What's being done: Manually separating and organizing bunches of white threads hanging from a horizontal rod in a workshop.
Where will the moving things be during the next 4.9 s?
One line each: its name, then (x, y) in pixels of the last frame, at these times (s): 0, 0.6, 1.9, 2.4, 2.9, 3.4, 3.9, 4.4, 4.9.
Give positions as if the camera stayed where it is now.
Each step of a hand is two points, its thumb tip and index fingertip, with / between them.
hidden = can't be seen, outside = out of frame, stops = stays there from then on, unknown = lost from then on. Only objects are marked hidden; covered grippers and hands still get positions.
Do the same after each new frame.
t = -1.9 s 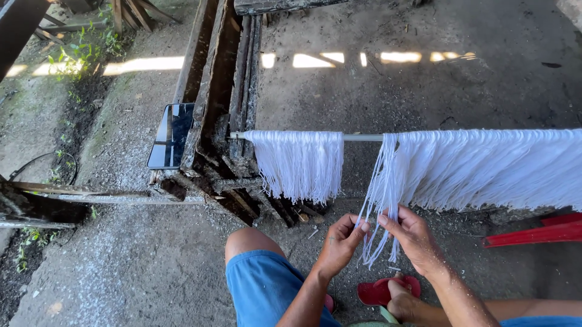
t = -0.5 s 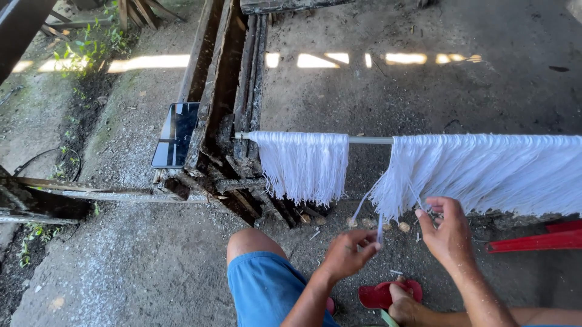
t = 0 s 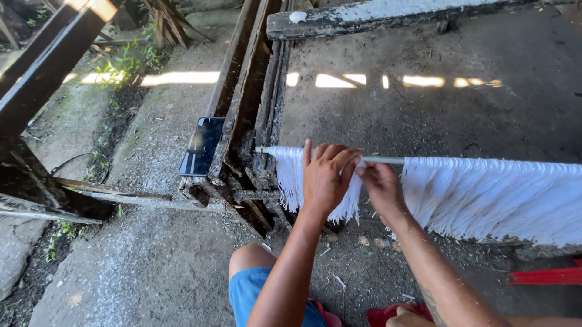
small bunch of white threads: (358, 174) (380, 188) (401, 228) (401, 226) (401, 227) (402, 229) (404, 225) (406, 226) (404, 220)
left hand: (359, 161)/(360, 147) (356, 165)/(354, 141) (408, 242)/(405, 242) (400, 247)/(395, 251) (412, 251)/(404, 260) (402, 246)/(397, 257) (394, 243)/(392, 247) (411, 255)/(400, 261) (391, 251)/(387, 249)
right hand: (362, 166)/(360, 168) (363, 175)/(364, 171) (415, 233)/(400, 225) (422, 247)/(420, 249) (415, 261)/(419, 265) (405, 236)/(405, 238) (411, 239)/(404, 234) (404, 238)/(396, 233) (414, 240)/(404, 234)

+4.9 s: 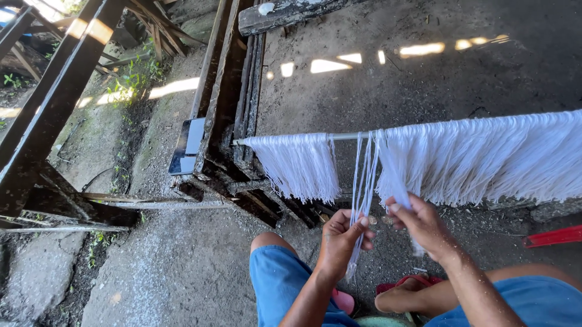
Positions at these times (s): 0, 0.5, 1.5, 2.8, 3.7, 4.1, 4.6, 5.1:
small bunch of white threads: (382, 191) (393, 189) (390, 187) (397, 163) (352, 161) (349, 158) (371, 192) (380, 196)
left hand: (367, 221)/(364, 220) (364, 227)/(370, 230) (385, 196)/(383, 201) (322, 139)/(320, 128) (325, 147)/(317, 132) (328, 149)/(316, 133) (320, 148)/(317, 132) (305, 148)/(316, 127)
right hand: (394, 209)/(386, 204) (404, 204)/(401, 205) (390, 187)/(388, 184) (343, 169)/(347, 154) (352, 139)/(351, 136) (335, 145)/(338, 147) (369, 218)/(364, 232) (384, 225)/(383, 246)

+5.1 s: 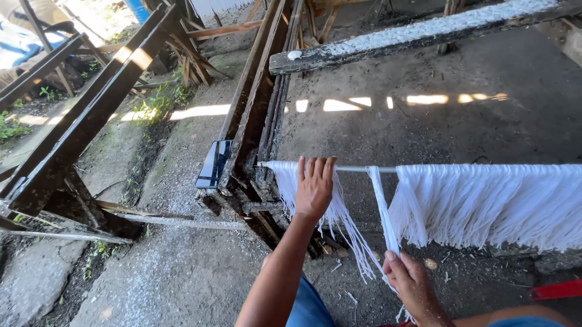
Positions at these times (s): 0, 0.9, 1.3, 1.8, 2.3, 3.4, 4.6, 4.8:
small bunch of white threads: (387, 227) (375, 231) (379, 228) (375, 227) (369, 223) (375, 225) (381, 220) (379, 222)
left hand: (321, 176)/(332, 158) (375, 225)/(377, 228) (377, 237)/(377, 235) (380, 224)/(378, 222) (369, 235)/(369, 232) (372, 238)/(369, 238) (375, 225)/(373, 230) (366, 229)/(368, 232)
right hand: (390, 254)/(388, 275) (382, 230)/(377, 227) (384, 223)/(386, 229) (387, 239)/(390, 254) (380, 230)/(379, 232) (375, 229)/(374, 231) (390, 235)/(389, 234) (399, 232)/(404, 236)

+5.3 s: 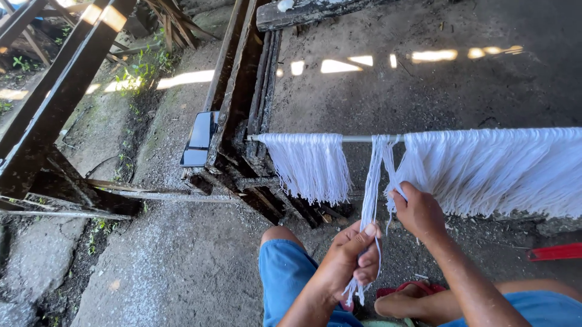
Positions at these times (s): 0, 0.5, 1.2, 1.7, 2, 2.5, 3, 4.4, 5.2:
small bunch of white threads: (373, 200) (377, 190) (388, 195) (386, 197) (397, 194) (392, 193) (383, 191) (406, 201) (350, 152)
left hand: (374, 228)/(377, 238) (382, 236)/(387, 248) (352, 210)/(354, 212) (373, 218)/(371, 222) (359, 218)/(358, 214) (379, 209)/(378, 215) (367, 208)/(373, 224) (381, 253)/(381, 258) (331, 139)/(329, 135)
right hand: (392, 194)/(402, 196) (407, 206)/(406, 204) (390, 206)/(387, 204) (382, 212)/(380, 211) (399, 209)/(396, 211) (391, 220)/(391, 222) (371, 198)/(370, 198) (408, 231)/(409, 250) (349, 144)/(350, 135)

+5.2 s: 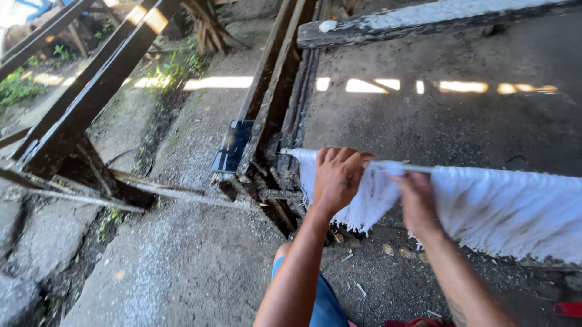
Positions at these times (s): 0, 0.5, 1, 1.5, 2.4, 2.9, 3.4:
small bunch of white threads: (387, 182) (404, 198) (398, 229) (404, 222) (408, 233) (402, 228) (405, 232)
left hand: (370, 166)/(368, 162) (371, 173)/(365, 160) (366, 171)/(365, 155) (410, 226)/(406, 236) (414, 222)/(407, 228) (416, 225)/(410, 227) (419, 233)/(419, 238)
right hand: (387, 174)/(388, 164) (403, 187)/(390, 193) (402, 278)/(392, 286) (404, 283)/(387, 288) (415, 224)/(414, 227) (405, 244)/(410, 242) (416, 227)/(412, 224)

